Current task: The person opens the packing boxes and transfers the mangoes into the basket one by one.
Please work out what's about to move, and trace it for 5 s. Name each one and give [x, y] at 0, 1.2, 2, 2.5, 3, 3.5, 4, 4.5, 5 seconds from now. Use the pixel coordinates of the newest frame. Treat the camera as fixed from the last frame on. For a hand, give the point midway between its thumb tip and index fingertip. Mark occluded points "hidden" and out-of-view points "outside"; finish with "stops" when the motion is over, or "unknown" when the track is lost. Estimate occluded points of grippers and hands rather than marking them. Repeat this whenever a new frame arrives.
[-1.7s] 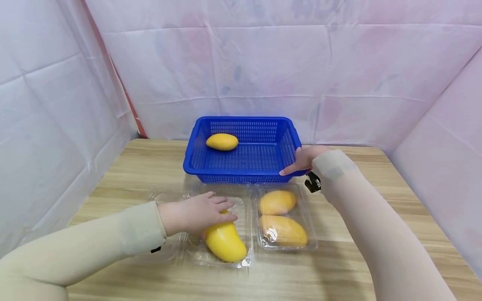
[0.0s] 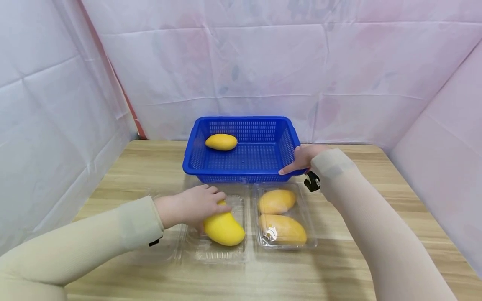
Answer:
large curved yellow mango: [221, 224] [212, 211] [208, 204] [205, 200] [202, 195] [204, 188] [200, 170] [200, 161] [200, 158]
left hand: [222, 224] [213, 212] [208, 204] [205, 201] [202, 197] [204, 190] [201, 171] [200, 162] [201, 159]

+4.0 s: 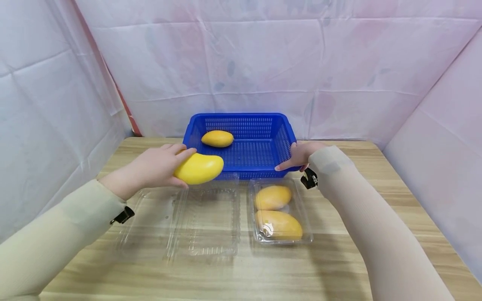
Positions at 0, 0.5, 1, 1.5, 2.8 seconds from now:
large curved yellow mango: [197, 168] [196, 158] [196, 156] [200, 152] [212, 146]
left hand: [197, 169] [197, 160] [197, 156] [200, 154] [214, 149]

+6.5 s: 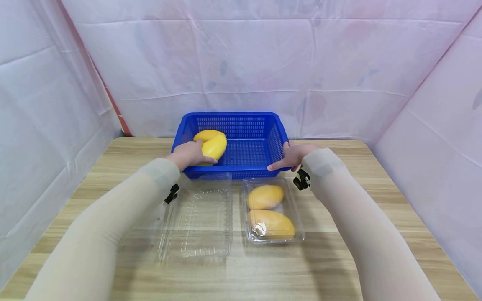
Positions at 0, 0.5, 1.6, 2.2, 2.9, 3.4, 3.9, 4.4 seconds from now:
large curved yellow mango: [210, 150] [211, 151] [211, 154] stops
left hand: [214, 152] [216, 155] [218, 158] [219, 161] [219, 159] [216, 159] [214, 162] [237, 152]

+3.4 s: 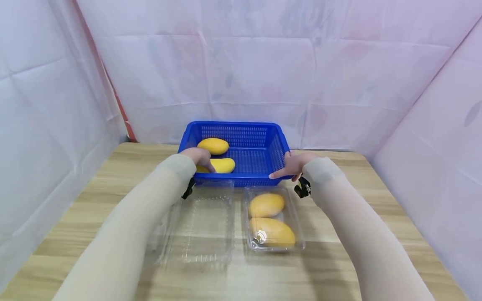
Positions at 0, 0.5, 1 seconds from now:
left hand: [219, 166] [217, 168] [240, 159]

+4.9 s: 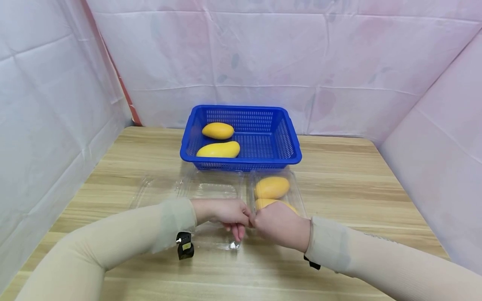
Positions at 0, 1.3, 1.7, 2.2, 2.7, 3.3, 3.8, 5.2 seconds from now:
left hand: [260, 231] [264, 221] [264, 221] [266, 223] [256, 186] [259, 184] [261, 181] [257, 187]
right hand: [269, 226] [270, 222] [273, 221] [270, 222] [272, 232] [270, 183] [264, 176] [268, 174]

